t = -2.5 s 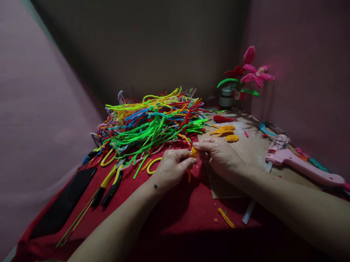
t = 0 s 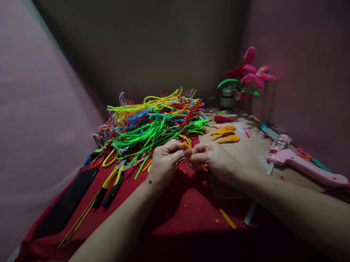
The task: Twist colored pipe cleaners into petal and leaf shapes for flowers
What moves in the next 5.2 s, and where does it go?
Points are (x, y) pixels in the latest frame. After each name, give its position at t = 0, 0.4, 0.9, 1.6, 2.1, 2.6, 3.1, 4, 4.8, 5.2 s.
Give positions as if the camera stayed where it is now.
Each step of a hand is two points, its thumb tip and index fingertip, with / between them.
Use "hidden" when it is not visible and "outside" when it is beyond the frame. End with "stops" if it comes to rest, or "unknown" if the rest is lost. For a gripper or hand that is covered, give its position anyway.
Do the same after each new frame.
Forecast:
orange pipe cleaner petal: (188, 148) (187, 152) (186, 153) (189, 153) (186, 148) (193, 142) (200, 135) (202, 133) (194, 142) (194, 140)
left hand: (190, 151)/(191, 152) (188, 148)/(184, 148) (188, 144)/(181, 148) (190, 145)/(190, 149) (195, 152)/(193, 155) (194, 152)/(193, 154) (199, 148)/(199, 153) (203, 162)/(198, 166) (195, 159)/(194, 164) (188, 152)/(190, 153)
right hand: (190, 161)/(192, 162) (189, 163)/(192, 166) (187, 160)/(190, 165) (190, 160)/(194, 165) (190, 159)/(192, 165) (193, 149)/(199, 154) (195, 142)/(197, 144) (197, 136)/(197, 141) (192, 148)/(197, 153) (192, 149)/(195, 152)

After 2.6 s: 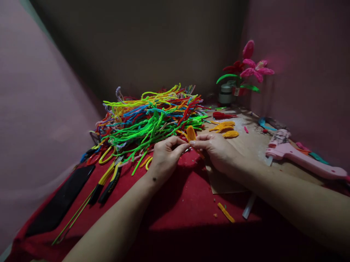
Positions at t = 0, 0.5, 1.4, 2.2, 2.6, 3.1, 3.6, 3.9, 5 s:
orange pipe cleaner petal: (191, 136) (197, 129) (199, 127) (192, 136) (192, 135) (188, 140) (190, 138) (193, 134) (194, 134)
left hand: (191, 146)/(191, 149) (196, 142)/(196, 147) (201, 156)/(196, 161) (193, 153)/(191, 158) (186, 146)/(188, 148) (187, 143)/(184, 144) (175, 141)/(174, 146) (159, 169)/(161, 167) (132, 171)/(136, 172)
right hand: (190, 144)/(197, 148) (193, 136)/(195, 138) (195, 130)/(195, 135) (189, 143)/(195, 148) (189, 143)/(193, 146) (188, 150)/(194, 152) (189, 144)/(196, 149) (191, 141)/(196, 143) (192, 142)/(198, 142)

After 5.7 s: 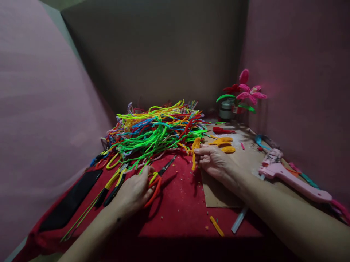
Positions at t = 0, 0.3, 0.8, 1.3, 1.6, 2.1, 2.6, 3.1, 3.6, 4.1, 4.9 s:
orange pipe cleaner petal: (196, 147) (196, 147) (193, 150) (192, 151) (194, 149) (186, 157) (186, 154) (183, 157) (183, 160) (184, 161) (186, 157)
scissors with red and yellow handles: (157, 178) (164, 174) (179, 171) (178, 172) (166, 168) (149, 175) stops
left hand: (151, 186)/(153, 175) (160, 177)/(166, 163) (172, 174)/(178, 161) (172, 173)/(173, 171) (160, 170)/(162, 169) (182, 161)/(184, 157) (189, 154)/(188, 160) (187, 155)/(187, 159) (189, 159)/(186, 164) (188, 160)/(186, 164) (187, 155)/(188, 159)
right hand: (195, 153)/(199, 148) (196, 153)/(201, 148) (195, 160)/(198, 151) (193, 161)/(194, 153) (192, 157)/(197, 152) (186, 164)/(187, 153) (184, 164)/(189, 173) (184, 164)/(186, 172) (183, 169)/(189, 176) (184, 168)/(185, 174) (184, 169)/(188, 175)

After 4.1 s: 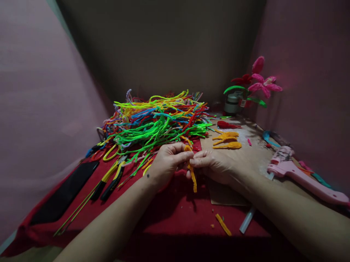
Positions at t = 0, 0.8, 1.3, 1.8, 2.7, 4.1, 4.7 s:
orange pipe cleaner petal: (190, 156) (192, 151) (189, 153) (191, 153) (190, 152) (210, 129) (225, 139)
left hand: (193, 154)/(191, 159) (193, 149)/(193, 153) (190, 143)/(191, 148) (191, 150)/(191, 150) (192, 146)/(191, 149) (211, 138)/(206, 141) (201, 143)/(199, 146)
right hand: (190, 163)/(190, 169) (189, 163)/(193, 170) (189, 160)/(195, 164) (192, 162)/(198, 166) (190, 161)/(195, 166) (183, 196)/(194, 195) (182, 195)/(191, 194)

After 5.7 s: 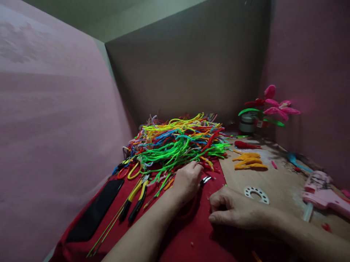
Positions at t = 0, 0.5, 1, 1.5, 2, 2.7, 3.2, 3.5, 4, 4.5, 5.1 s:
blue pipe cleaners: hidden hidden hidden hidden (164, 136) (164, 136) (171, 129) (171, 116) (163, 101) (157, 88) (161, 91)
left hand: (201, 172)/(203, 172) (177, 163)/(174, 154) (172, 161)/(175, 158) (182, 166)/(186, 157) (173, 166)/(181, 156) (168, 128)/(168, 130) (164, 128)/(166, 128) (162, 117)/(163, 117) (154, 96)/(156, 96) (149, 83)/(152, 81) (156, 96)/(158, 95)
right hand: (212, 221)/(225, 220) (215, 197)/(225, 204) (196, 205)/(208, 210) (203, 196)/(210, 203) (203, 195)/(212, 204) (203, 192)/(208, 198) (203, 195)/(209, 201) stops

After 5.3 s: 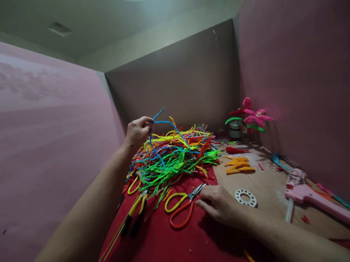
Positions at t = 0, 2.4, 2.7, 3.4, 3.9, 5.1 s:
blue pipe cleaners: (156, 122) (173, 142) stops
long neon yellow pipe cleaner: hidden (181, 136) (185, 139) (216, 137) (220, 146) (226, 154)
neon yellow pipe cleaner: hidden hidden hidden hidden (173, 132) (152, 111)
left hand: (152, 125)/(155, 123) (179, 150)/(178, 138) (179, 154)/(176, 144) (171, 150)/(175, 141) (172, 128)/(170, 127) (153, 117)/(148, 124)
right hand: (198, 202)/(205, 208) (185, 144)/(185, 143) (196, 140)/(195, 140) (212, 146)/(212, 151) (216, 149)/(219, 157) (214, 155)/(210, 164)

